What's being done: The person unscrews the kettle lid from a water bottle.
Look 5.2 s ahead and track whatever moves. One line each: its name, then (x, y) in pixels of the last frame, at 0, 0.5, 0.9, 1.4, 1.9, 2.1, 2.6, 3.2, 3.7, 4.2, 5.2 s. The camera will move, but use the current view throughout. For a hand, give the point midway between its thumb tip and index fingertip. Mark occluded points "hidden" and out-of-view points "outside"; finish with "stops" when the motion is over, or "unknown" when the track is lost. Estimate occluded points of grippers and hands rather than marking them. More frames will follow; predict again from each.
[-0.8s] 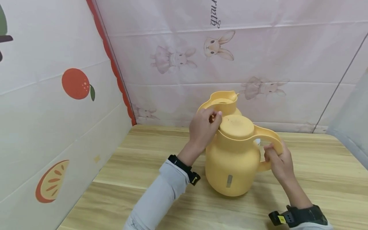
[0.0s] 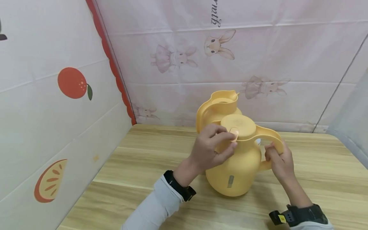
left hand: (232, 141) (247, 138) (253, 129) (244, 116) (227, 111) (228, 108) (215, 118) (218, 126) (227, 136) (245, 139) (246, 131)

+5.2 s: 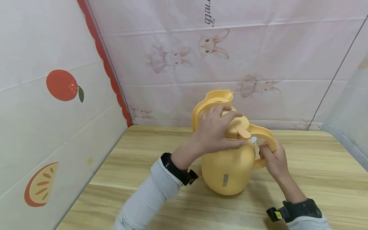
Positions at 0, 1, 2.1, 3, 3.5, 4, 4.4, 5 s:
yellow and white kettle lid: (235, 125) (236, 125) (238, 117) (224, 115) (197, 117) (186, 124) (180, 130) (174, 140)
left hand: (240, 130) (240, 126) (243, 118) (227, 116) (201, 116) (189, 125) (184, 131) (177, 139)

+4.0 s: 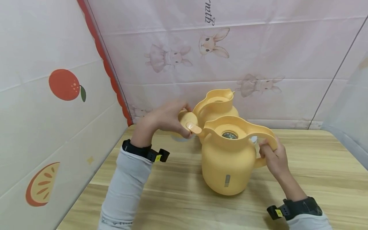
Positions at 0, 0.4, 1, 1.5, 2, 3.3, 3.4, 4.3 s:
yellow and white kettle lid: (186, 124) (180, 130) (174, 139) (172, 146) (171, 155) (172, 161) (172, 161) (176, 157)
left hand: (188, 125) (183, 131) (177, 139) (178, 146) (176, 155) (172, 159) (172, 159) (171, 156)

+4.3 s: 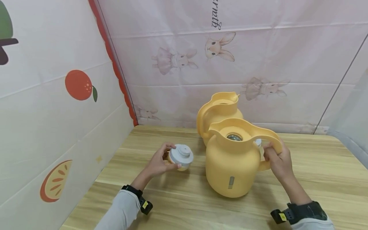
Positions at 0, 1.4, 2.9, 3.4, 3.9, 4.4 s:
yellow thermos kettle: (233, 162) (233, 162) (233, 162) (226, 160) (220, 160) (205, 156)
yellow and white kettle lid: (181, 157) (183, 171) (185, 176) (182, 175) (169, 174) (154, 171)
left hand: (175, 156) (177, 173) (181, 176) (178, 175) (164, 175) (150, 172)
right hand: (264, 147) (264, 147) (264, 148) (257, 146) (250, 151) (232, 154)

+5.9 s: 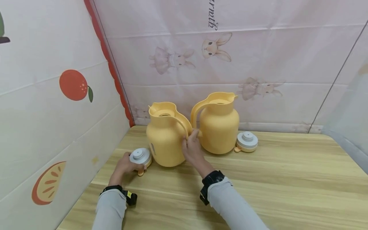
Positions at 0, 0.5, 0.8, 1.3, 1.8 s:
right hand: (184, 134) (178, 129) (178, 129) (177, 130) (178, 134)

